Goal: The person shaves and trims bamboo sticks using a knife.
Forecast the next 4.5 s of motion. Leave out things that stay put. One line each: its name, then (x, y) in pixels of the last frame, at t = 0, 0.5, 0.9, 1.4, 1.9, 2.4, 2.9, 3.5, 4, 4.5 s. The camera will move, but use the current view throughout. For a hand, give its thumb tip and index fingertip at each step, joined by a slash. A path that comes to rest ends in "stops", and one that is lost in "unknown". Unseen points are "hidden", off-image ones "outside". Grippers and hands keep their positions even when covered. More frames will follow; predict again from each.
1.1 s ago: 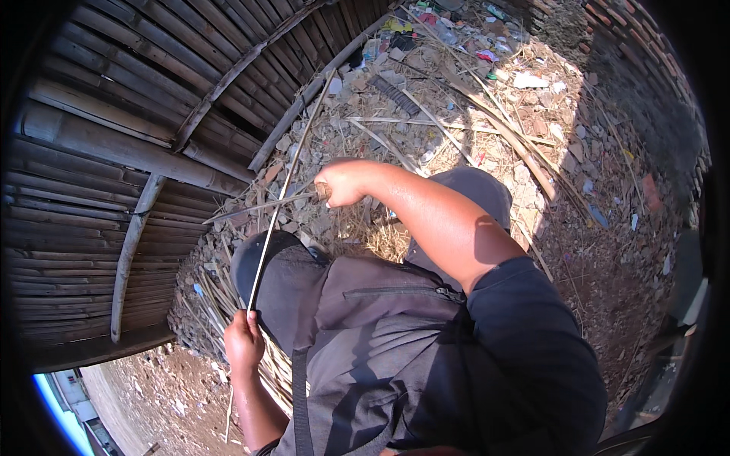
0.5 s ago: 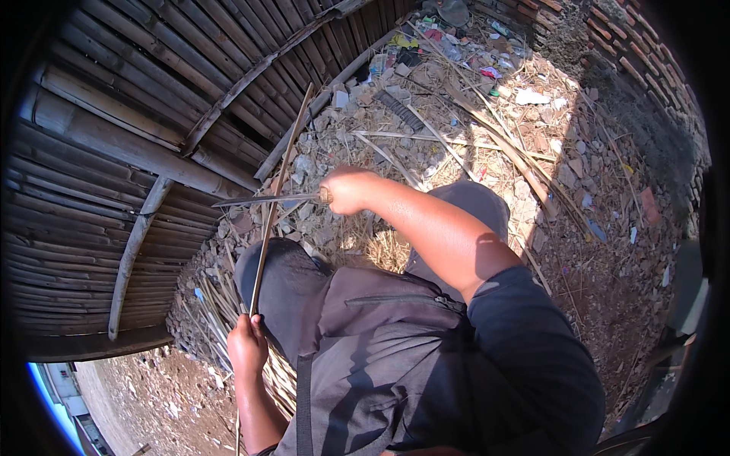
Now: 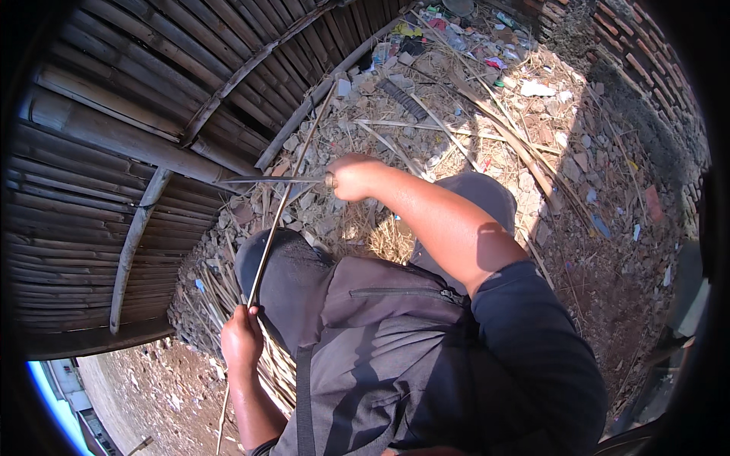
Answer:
long-bladed knife: (282, 179) (267, 204) (323, 110) (283, 164) (269, 197) (280, 173) (263, 212) (279, 182) (280, 192) (294, 155)
left hand: (253, 307)/(247, 320) (253, 309)/(246, 320) (249, 312)/(244, 322) (250, 309)/(257, 322) (247, 301)/(259, 320) (252, 305)/(254, 320) (255, 318)/(262, 335) (253, 318)/(263, 333) (249, 313)/(252, 327) (249, 310)/(251, 327)
right hand: (345, 189)/(339, 185) (337, 200)/(328, 196) (358, 146)/(364, 141) (338, 187)/(334, 179) (330, 206)/(325, 199) (337, 186)/(335, 180) (332, 204)/(326, 199) (344, 186)/(336, 181) (341, 195)/(334, 190) (352, 173)/(347, 167)

